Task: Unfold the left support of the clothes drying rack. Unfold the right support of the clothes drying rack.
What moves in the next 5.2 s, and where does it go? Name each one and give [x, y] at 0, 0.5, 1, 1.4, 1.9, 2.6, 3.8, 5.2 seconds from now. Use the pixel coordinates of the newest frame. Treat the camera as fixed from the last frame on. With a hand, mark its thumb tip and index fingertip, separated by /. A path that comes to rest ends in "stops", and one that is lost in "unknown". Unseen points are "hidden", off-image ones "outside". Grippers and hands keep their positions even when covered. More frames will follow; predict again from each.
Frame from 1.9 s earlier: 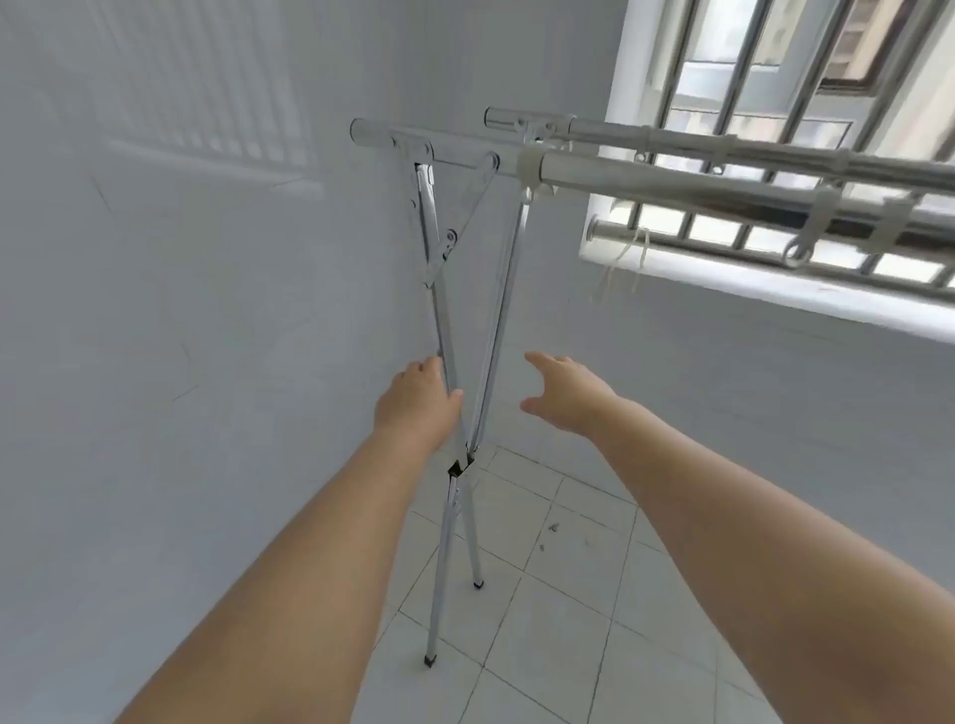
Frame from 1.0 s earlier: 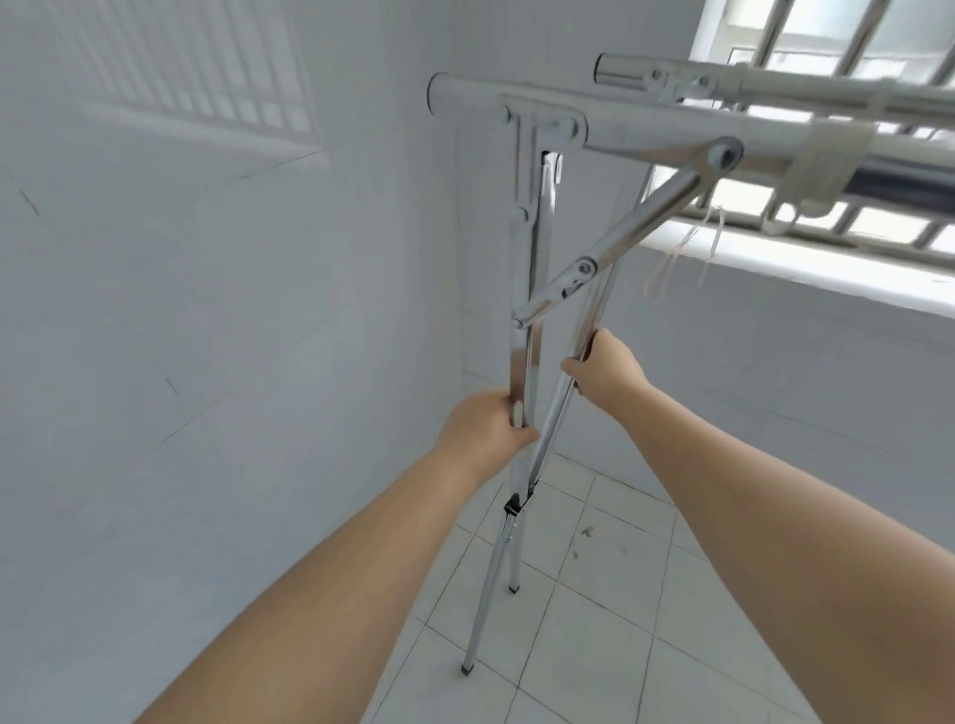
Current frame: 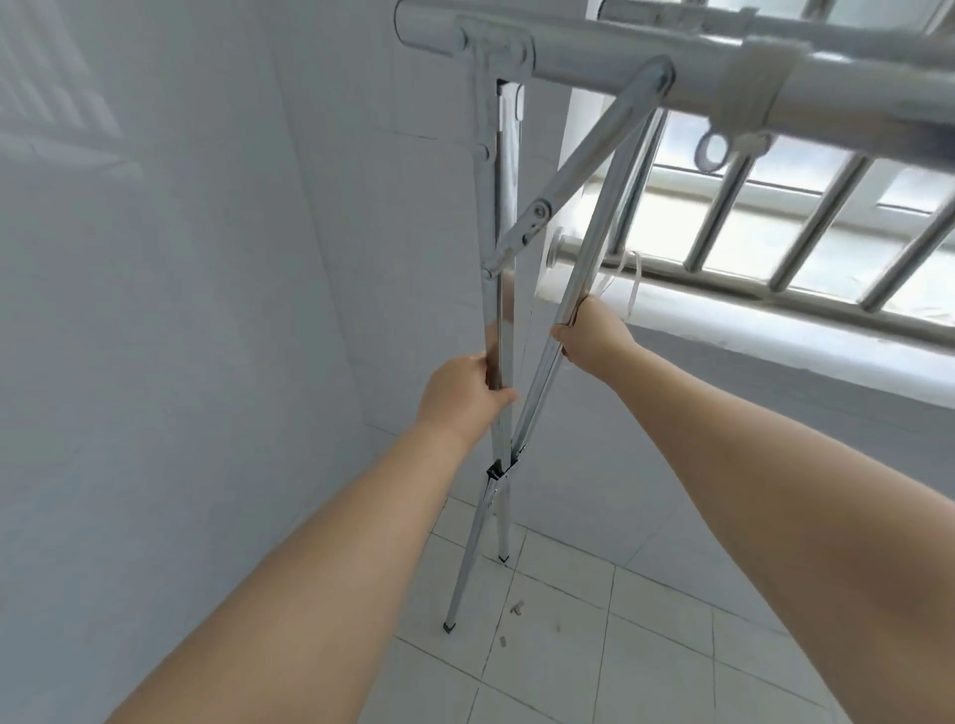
metal folding clothes drying rack: [716, 82] [687, 91] [803, 127] outside outside outside hidden outside
left hand: [514, 391]/[502, 385] [509, 340]/[503, 335] [508, 350]/[496, 353] [594, 434]/[564, 421] outside unknown
right hand: [561, 329]/[562, 320] [554, 290]/[557, 284] [561, 312]/[584, 294] [666, 398]/[684, 383] outside unknown

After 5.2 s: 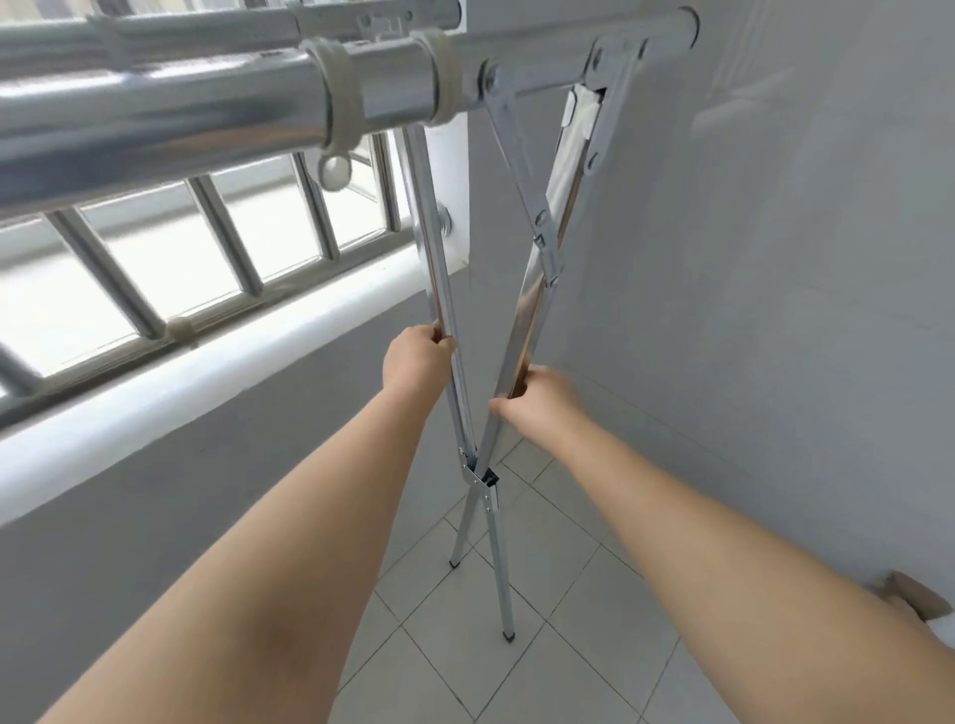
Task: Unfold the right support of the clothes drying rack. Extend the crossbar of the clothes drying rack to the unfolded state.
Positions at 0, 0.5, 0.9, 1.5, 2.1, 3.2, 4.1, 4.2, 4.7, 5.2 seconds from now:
metal folding clothes drying rack: [209, 116] [160, 139] [103, 190] outside outside outside outside outside outside hidden
left hand: [445, 341]/[451, 352] [441, 350]/[433, 344] [406, 411]/[401, 393] [273, 641]/[319, 583] unknown
right hand: [491, 404]/[496, 397] [492, 385]/[504, 384] [495, 418]/[518, 383] [451, 612]/[458, 545] unknown

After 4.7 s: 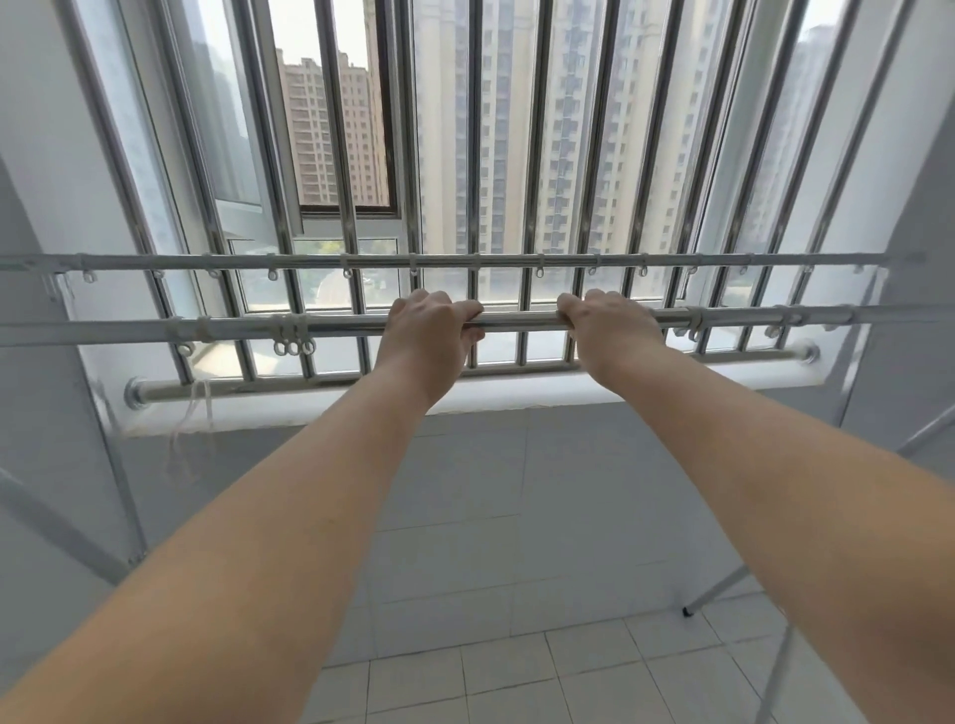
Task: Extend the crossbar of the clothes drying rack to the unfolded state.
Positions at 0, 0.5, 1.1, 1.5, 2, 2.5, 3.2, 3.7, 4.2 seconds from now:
metal folding clothes drying rack: [510, 321] [516, 330] [528, 358] [522, 339] [529, 345] [553, 361] [540, 396] [543, 411] [537, 437]
left hand: [478, 323]/[478, 308] [488, 329]/[480, 311] [504, 353]/[497, 336] [501, 353]/[489, 343] [511, 371]/[498, 353] [546, 389]/[530, 372] [487, 429]/[473, 402] [495, 456]/[482, 429] [500, 478]/[482, 450]
right hand: [592, 321]/[563, 314] [604, 330]/[578, 325] [617, 371]/[588, 358] [625, 360]/[590, 346] [654, 375]/[605, 351] [683, 384]/[637, 366] [650, 435]/[610, 404] [666, 461]/[621, 430] [658, 500]/[614, 458]

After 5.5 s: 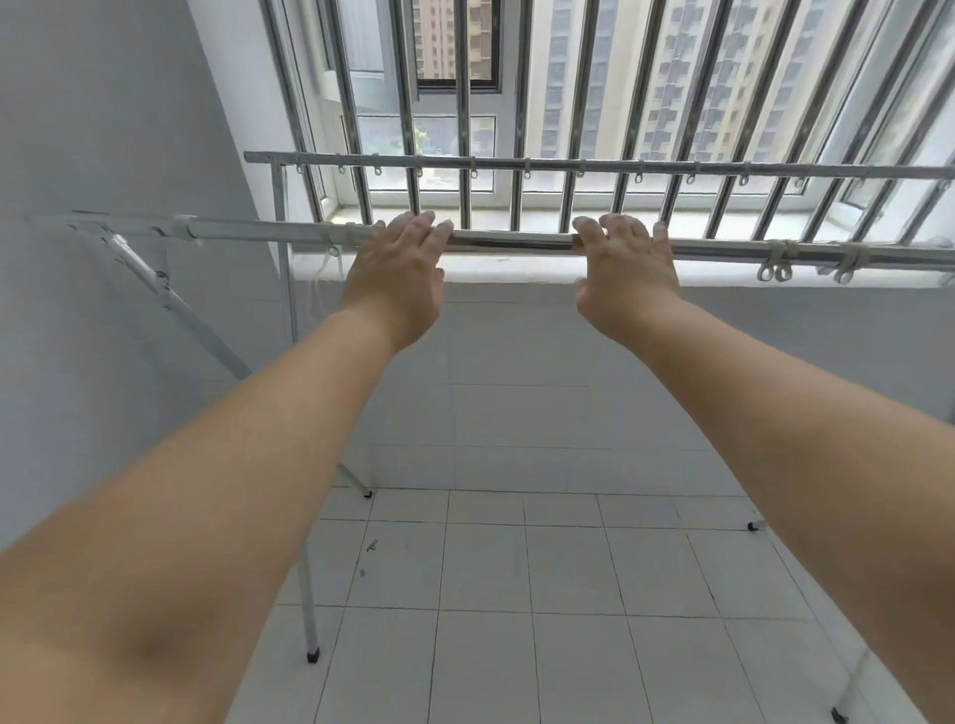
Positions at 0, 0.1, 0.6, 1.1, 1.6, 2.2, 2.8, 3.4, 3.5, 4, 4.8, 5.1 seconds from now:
metal folding clothes drying rack: [552, 243] [539, 243] [574, 248] [527, 244] [536, 237] [842, 260] [842, 260] [842, 260] [842, 260] [880, 280] [830, 256] [819, 239]
left hand: [436, 263]/[440, 213] [412, 269]/[419, 217] [318, 274]/[312, 222] [223, 231]/[225, 203] [233, 223]/[234, 193] [399, 214]/[406, 168] [881, 272]/[916, 211] outside outside outside outside outside
right hand: [588, 275]/[582, 222] [572, 279]/[564, 227] [451, 259]/[459, 219] [323, 231]/[365, 233] [329, 231]/[361, 220] [490, 260]/[477, 208] outside outside outside outside outside outside

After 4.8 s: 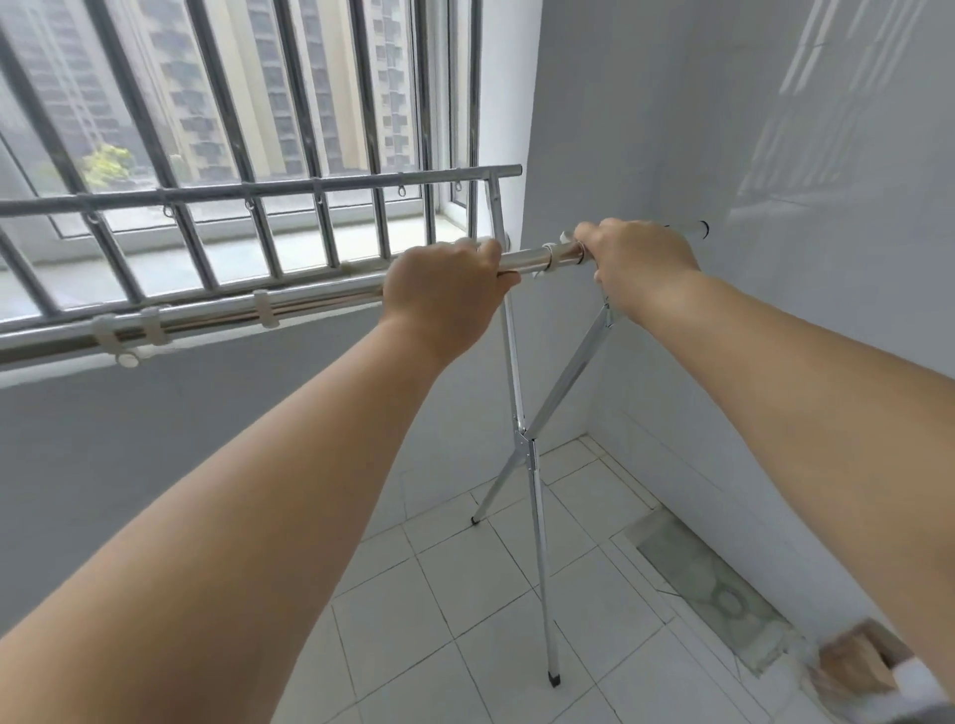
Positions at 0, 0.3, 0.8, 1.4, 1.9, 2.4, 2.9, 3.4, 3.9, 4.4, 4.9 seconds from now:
metal folding clothes drying rack: [224, 313] [218, 292] [214, 293] [192, 287] [223, 297] [235, 296] [144, 305] outside stops
left hand: [513, 269]/[477, 259] [497, 245]/[460, 243] [496, 244]/[456, 241] [480, 232]/[445, 224] [483, 240]/[452, 240] [490, 247]/[459, 246] [449, 264]/[441, 214] [298, 280]/[258, 225] outside outside outside
right hand: [618, 258]/[587, 237] [600, 230]/[575, 212] [595, 236]/[579, 221] [576, 225]/[561, 203] [571, 237]/[556, 213] [582, 237]/[562, 215] [565, 255]/[551, 201] [448, 240]/[419, 203] [26, 290]/[72, 252] outside/[43, 300] outside/[45, 292]

